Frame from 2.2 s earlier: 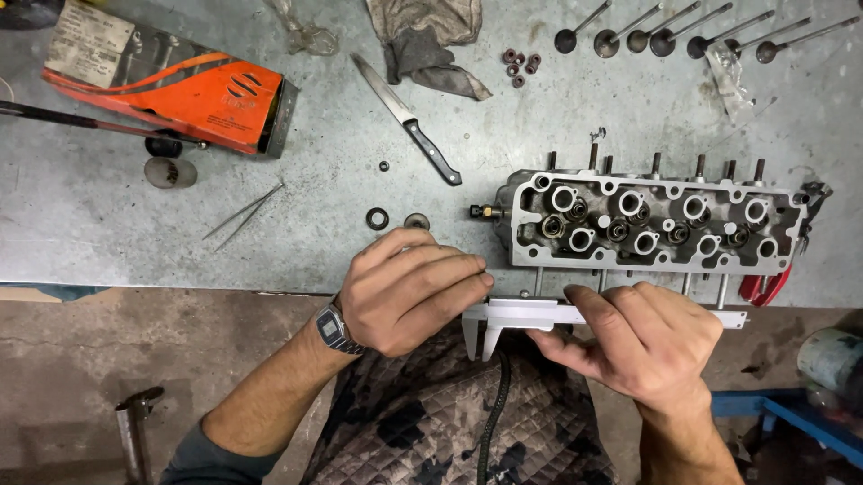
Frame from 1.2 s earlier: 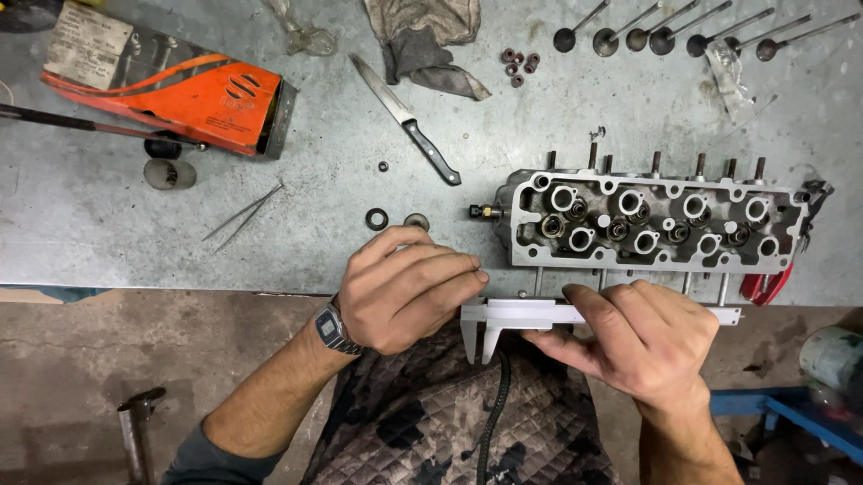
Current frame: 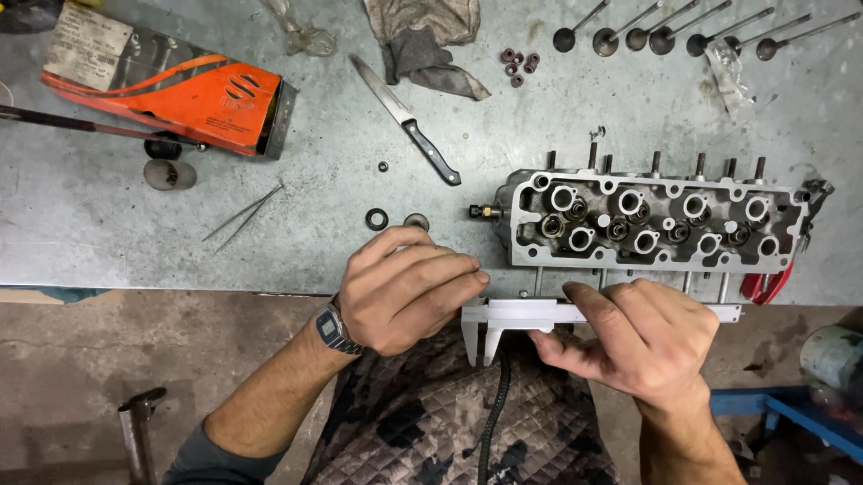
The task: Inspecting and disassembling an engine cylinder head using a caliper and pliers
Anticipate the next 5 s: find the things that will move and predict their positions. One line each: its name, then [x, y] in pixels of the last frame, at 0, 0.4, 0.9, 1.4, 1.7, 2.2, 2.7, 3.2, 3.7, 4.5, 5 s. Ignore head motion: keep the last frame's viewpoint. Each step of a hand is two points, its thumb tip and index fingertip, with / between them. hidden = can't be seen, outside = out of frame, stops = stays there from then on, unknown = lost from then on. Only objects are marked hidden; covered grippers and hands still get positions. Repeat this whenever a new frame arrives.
silver vernier caliper: [539, 314] [540, 312] [541, 310] [539, 333] [564, 324] [716, 322] [825, 220] [842, 207] stops
maroon valve stem seal: hidden hidden hidden hidden [447, 153] [484, 62] stops
left hand: [471, 286]/[482, 276] [474, 285]/[482, 275] [471, 284]/[482, 274] [464, 248]/[457, 237] [448, 157]/[451, 142] [467, 79]/[462, 38] [240, 229]/[234, 221] [407, 391]/[411, 386] [501, 341]/[493, 322] [544, 219]/[545, 207] [558, 223]/[546, 209]
right hand: [533, 328]/[572, 291] [536, 326]/[574, 289] [538, 326]/[573, 291] [526, 366]/[589, 328] [545, 347]/[589, 322] [711, 342]/[729, 342] [808, 246]/[812, 251] [729, 277]/[729, 276] [825, 311]/[847, 316] [767, 336]/[787, 338] [769, 289]/[805, 288]

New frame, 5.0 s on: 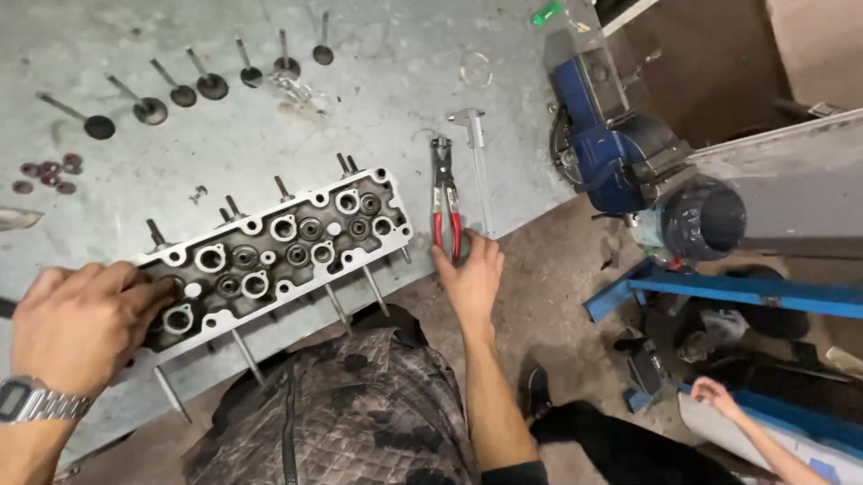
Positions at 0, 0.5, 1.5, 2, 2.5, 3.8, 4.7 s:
orange-handled pliers: hidden hidden outside outside [414, 26] outside outside
left hand: [167, 311]/[155, 301] [169, 307]/[148, 301] [192, 238]/[184, 226] [148, 456]/[126, 444] [303, 442]/[303, 447] [129, 397]/[64, 273] [78, 325]/[40, 268]
right hand: [435, 251]/[467, 233] [436, 250]/[457, 230] outside unknown

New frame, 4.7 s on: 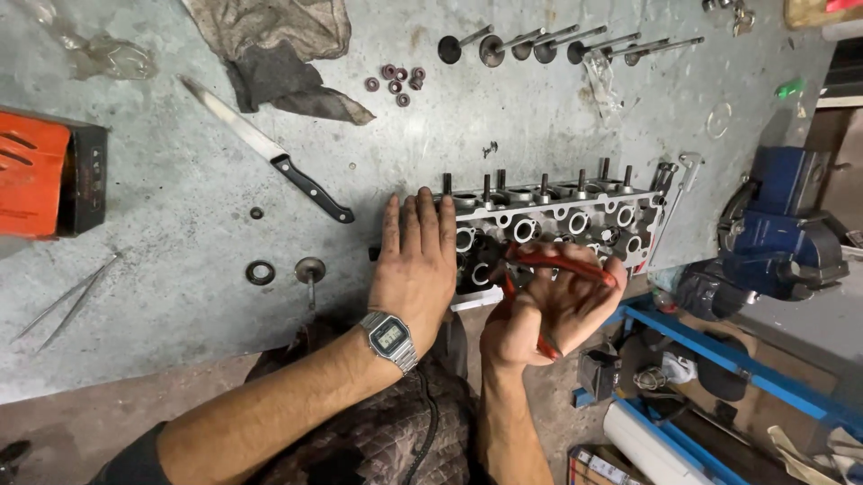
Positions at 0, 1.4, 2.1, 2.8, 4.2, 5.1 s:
orange-handled pliers: [529, 276] [503, 399] [602, 333] [582, 316] [608, 315] [637, 354]
dark valve stem seal: hidden [432, 366] [225, 210] [240, 221] stops
dark valve stem seal: [507, 250] [507, 250] [507, 250] hidden hidden [199, 252]
left hand: [444, 253]/[446, 197] [374, 382]/[374, 351] [221, 217]/[215, 211] [501, 323]/[506, 260] [501, 299]/[503, 254] [207, 263]/[194, 245]
right hand: [509, 301]/[617, 261] [591, 394]/[591, 280] [615, 342]/[655, 326] [573, 313]/[620, 290] [598, 306]/[637, 316] [655, 346]/[715, 349]

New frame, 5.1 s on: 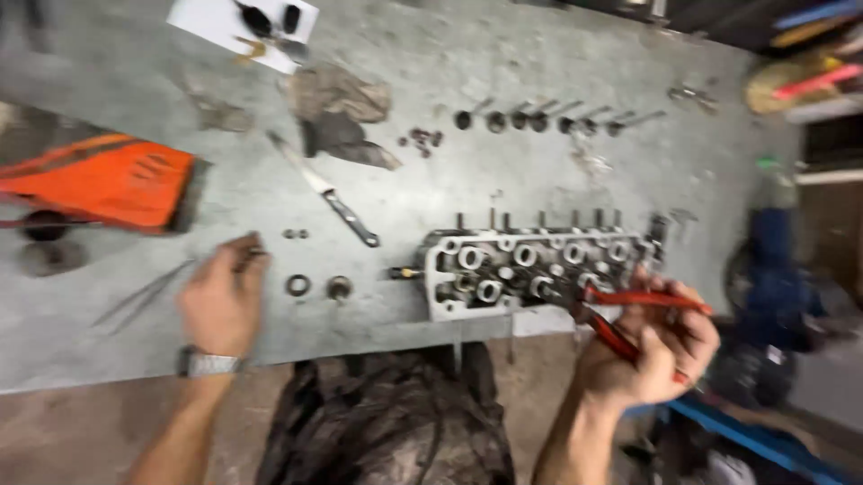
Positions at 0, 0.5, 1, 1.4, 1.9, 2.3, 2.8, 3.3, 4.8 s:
orange-handled pliers: [607, 313] [595, 272] [590, 264] [588, 264] [590, 264] [604, 313] [597, 312] [647, 307] [621, 304]
dark valve stem seal: [256, 251] [273, 233] stops
dark valve stem seal: hidden hidden hidden hidden hidden [519, 299] [313, 274] [302, 251] [302, 251]
dark valve stem seal: hidden hidden hidden hidden hidden hidden hidden [584, 270] [550, 325]
left hand: [260, 259]/[253, 244] [263, 248]/[252, 224] [490, 292]/[493, 259] [510, 284]/[509, 245] [506, 286]/[506, 249] [510, 306]/[516, 293] [320, 287]/[319, 273] [271, 256]/[269, 244] [531, 330]/[528, 317]
right hand: [635, 328]/[683, 321] [612, 283]/[646, 260] [593, 273]/[635, 255] [588, 269]/[627, 256] [596, 277]/[639, 256] [660, 346]/[721, 293] [643, 351]/[699, 315] [668, 329]/[716, 317] [679, 309]/[692, 255]

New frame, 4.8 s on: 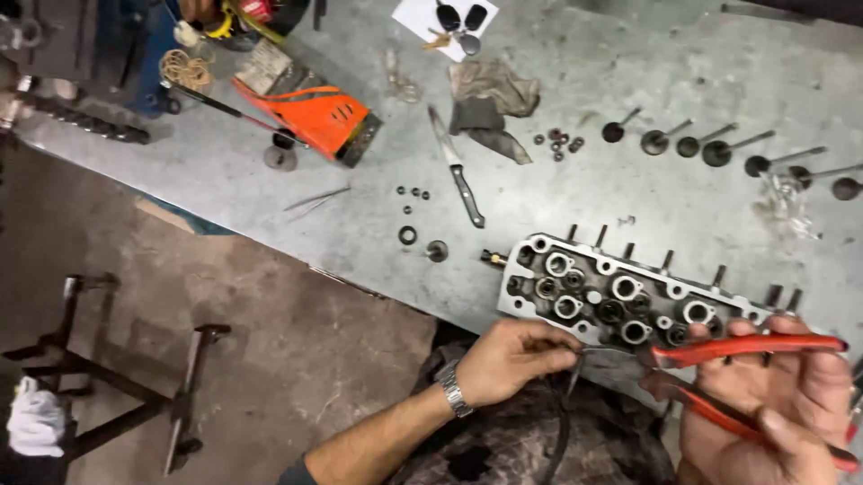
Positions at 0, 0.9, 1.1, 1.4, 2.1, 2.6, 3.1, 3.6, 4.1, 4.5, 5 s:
orange-handled pliers: [688, 373] [771, 348] [764, 350] [767, 359] [769, 347] [758, 345] [765, 345] [764, 349] [803, 407] [652, 369] [857, 441]
dark valve stem seal: [583, 353] [394, 209] stops
dark valve stem seal: hidden hidden hidden hidden hidden hidden hidden hidden [678, 348] [515, 328] [384, 196]
right hand: [772, 415]/[820, 353] [776, 366]/[839, 357] [767, 365]/[833, 357] [789, 373]/[839, 395] [779, 367]/[843, 356] [804, 389]/outside [779, 366]/outside [812, 381]/outside outside [772, 341]/[759, 303] outside

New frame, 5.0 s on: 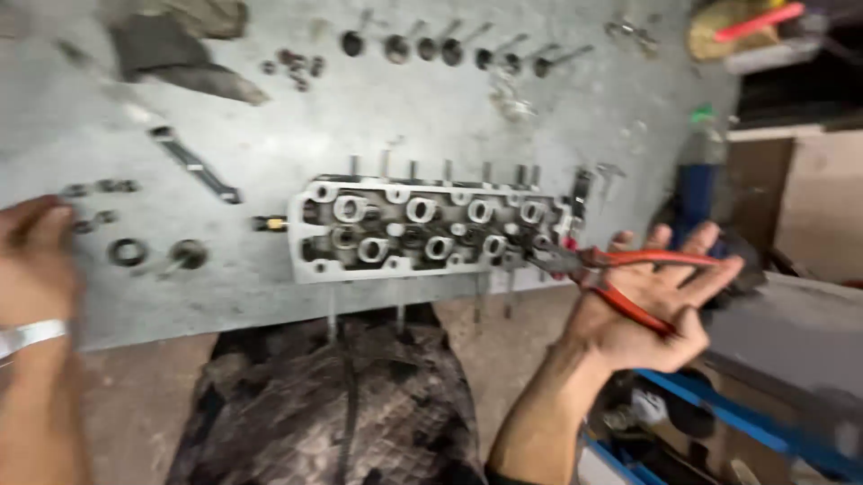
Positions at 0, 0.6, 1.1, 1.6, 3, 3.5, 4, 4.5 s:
orange-handled pliers: [610, 273] [623, 267] [606, 256] [605, 249] [624, 289] [623, 256] [615, 253] [610, 239]
dark valve stem seal: hidden [566, 251] [566, 251] hidden [86, 219] hidden hidden hidden
left hand: [67, 211]/[63, 205] [313, 268]/[308, 258] [422, 287]/[404, 264] [421, 288]/[405, 265] [89, 224]/[81, 235] unknown
right hand: [690, 306]/[725, 249] [703, 303]/[645, 284] [663, 295]/[634, 256] [674, 279]/[643, 263] [729, 339]/[692, 305] [701, 295]/[675, 260] [674, 284]/[659, 251] [655, 267]/[644, 236]

